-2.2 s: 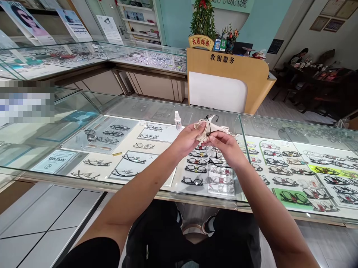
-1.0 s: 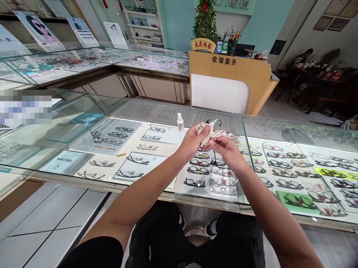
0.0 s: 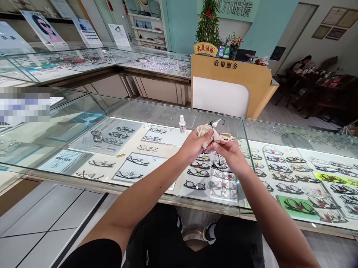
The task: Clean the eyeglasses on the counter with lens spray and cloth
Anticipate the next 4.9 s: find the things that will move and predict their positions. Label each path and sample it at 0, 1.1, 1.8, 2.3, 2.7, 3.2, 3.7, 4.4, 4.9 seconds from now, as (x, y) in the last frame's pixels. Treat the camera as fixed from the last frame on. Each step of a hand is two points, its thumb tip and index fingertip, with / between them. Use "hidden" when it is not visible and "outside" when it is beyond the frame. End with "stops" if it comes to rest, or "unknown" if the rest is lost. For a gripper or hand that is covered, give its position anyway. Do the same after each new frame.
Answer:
beige cleaning cloth: (208, 136) (207, 133) (207, 126) (209, 137) (210, 141) (210, 147) (214, 148) (219, 152) (219, 149)
thin-rimmed eyeglasses with tag: (215, 137) (215, 138) (233, 133) (234, 132) (220, 158) (215, 141) (220, 137) stops
left hand: (215, 130)/(215, 138) (216, 136)/(210, 136) (205, 122)/(205, 122) (205, 127)/(205, 131) unknown
right hand: (213, 144)/(209, 150) (217, 143)/(214, 147) (234, 133)/(230, 138) (232, 142)/(229, 145) (231, 160)/(223, 165) (229, 141)/(220, 141) (222, 137)/(219, 139) (222, 139)/(218, 140) (226, 137)/(225, 139)

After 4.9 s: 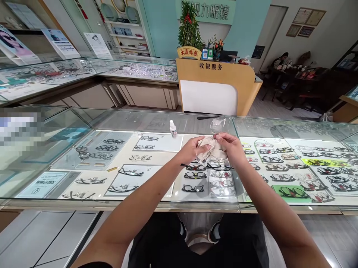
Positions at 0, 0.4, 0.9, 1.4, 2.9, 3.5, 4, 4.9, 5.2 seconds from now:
beige cleaning cloth: (211, 149) (204, 138) (206, 138) (205, 142) (204, 144) (200, 142) (199, 144) (198, 149) (196, 142)
thin-rimmed eyeglasses with tag: (213, 137) (222, 135) (209, 144) (209, 145) (209, 149) (215, 144) (220, 143) (200, 137) (199, 130)
left hand: (214, 147)/(214, 142) (201, 130)/(201, 135) (202, 132)/(205, 138) (210, 143)/(207, 140) (210, 146)/(204, 143) (199, 131)/(194, 140) unknown
right hand: (216, 136)/(216, 139) (222, 133)/(221, 136) (209, 145)/(210, 147) (208, 147)/(210, 150) (209, 148)/(210, 152) (217, 142)/(216, 145) (230, 141)/(224, 143) (205, 134)/(202, 138) (203, 130)/(202, 134)

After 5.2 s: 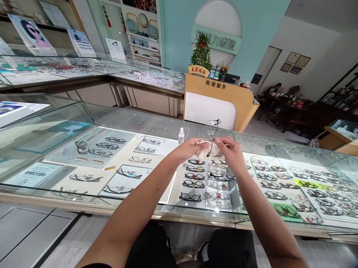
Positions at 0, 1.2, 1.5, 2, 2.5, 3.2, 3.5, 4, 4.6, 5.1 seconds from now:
beige cleaning cloth: (208, 150) (210, 152) (213, 153) (214, 154) (215, 153) (213, 151) (216, 149) (216, 151) (216, 150) (198, 145)
thin-rimmed eyeglasses with tag: (211, 139) (215, 143) (215, 143) (216, 143) (217, 143) (218, 141) (218, 140) (219, 141) (223, 141) (233, 135)
left hand: (212, 145)/(210, 149) (218, 149)/(214, 151) (218, 146)/(214, 149) (219, 149)/(214, 149) (218, 148)/(214, 149) (218, 146)/(213, 147) (215, 143)/(214, 147) (216, 145)/(215, 150) (212, 140)/(211, 147) (196, 132)/(199, 137)
right hand: (216, 140)/(213, 144) (217, 143)/(214, 147) (217, 143)/(214, 146) (217, 143)/(215, 146) (218, 142)/(216, 145) (219, 143)/(216, 143) (220, 142)/(217, 140) (220, 141)/(219, 144) (224, 140)/(222, 142) (236, 136)/(233, 137)

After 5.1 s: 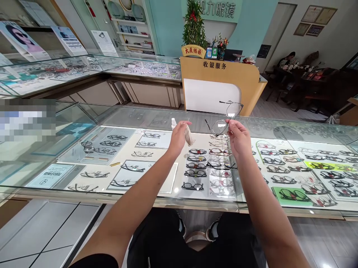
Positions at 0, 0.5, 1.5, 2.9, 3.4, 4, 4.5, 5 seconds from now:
beige cleaning cloth: (189, 136) (191, 137) (190, 149) stops
thin-rimmed eyeglasses with tag: (227, 120) (232, 117) (209, 130) (232, 131) hidden hidden hidden hidden
left hand: (186, 121)/(191, 126) (197, 135)/(197, 131) (192, 125)/(202, 121) (200, 123)/(215, 121) unknown
right hand: (229, 121)/(227, 123) (234, 119)/(230, 121) (213, 130)/(210, 134) (245, 139)/(250, 150) unknown

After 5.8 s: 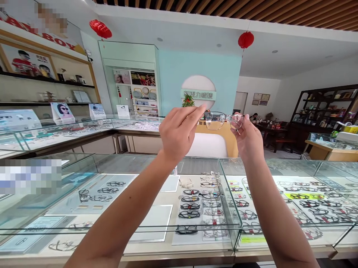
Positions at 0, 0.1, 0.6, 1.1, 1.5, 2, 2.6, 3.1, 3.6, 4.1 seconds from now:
thin-rimmed eyeglasses with tag: (219, 121) (221, 120) (214, 119) (214, 123) (213, 129) (206, 142) (201, 155) (198, 164) (198, 172) (198, 170)
left hand: (200, 115)/(204, 106) (199, 115)/(202, 108) (192, 112)/(192, 111) (193, 118)/(194, 115) (191, 124)/(192, 122) (190, 139)/(192, 135) (189, 155)/(191, 153) (188, 160)/(189, 161) (193, 163)/(194, 165) (192, 163)/(190, 165)
right hand: (245, 115)/(234, 115) (247, 114)/(236, 116) (246, 115)/(241, 121) (241, 118)/(237, 123) (237, 127)/(238, 125) (224, 141)/(223, 138) (213, 154)/(210, 155) (209, 161)/(206, 163) (201, 169)/(200, 171) (200, 169)/(199, 170)

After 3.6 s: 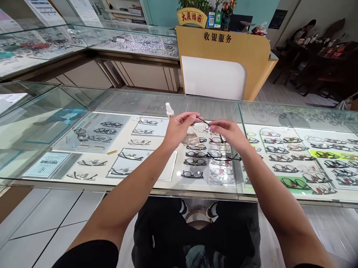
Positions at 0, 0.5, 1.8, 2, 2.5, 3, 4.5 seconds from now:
thin-rimmed eyeglasses with tag: (206, 129) (207, 126) (225, 177) (224, 174) (224, 169) (223, 154) (227, 151)
black-framed eyeglasses: (223, 156) (223, 156) (223, 156) (224, 156) (220, 143) (219, 133) (217, 135)
left hand: (197, 113)/(200, 116) (194, 113)/(191, 115) (220, 172)/(216, 175) (218, 171)/(215, 176) (218, 166)/(215, 171) (219, 152)/(216, 155) (225, 150)/(221, 151)
right hand: (211, 126)/(208, 126) (209, 126)/(208, 126) (226, 150)/(227, 149) (226, 158)/(225, 156) (227, 143)/(225, 143) (223, 132)/(222, 133) (223, 125)/(220, 125)

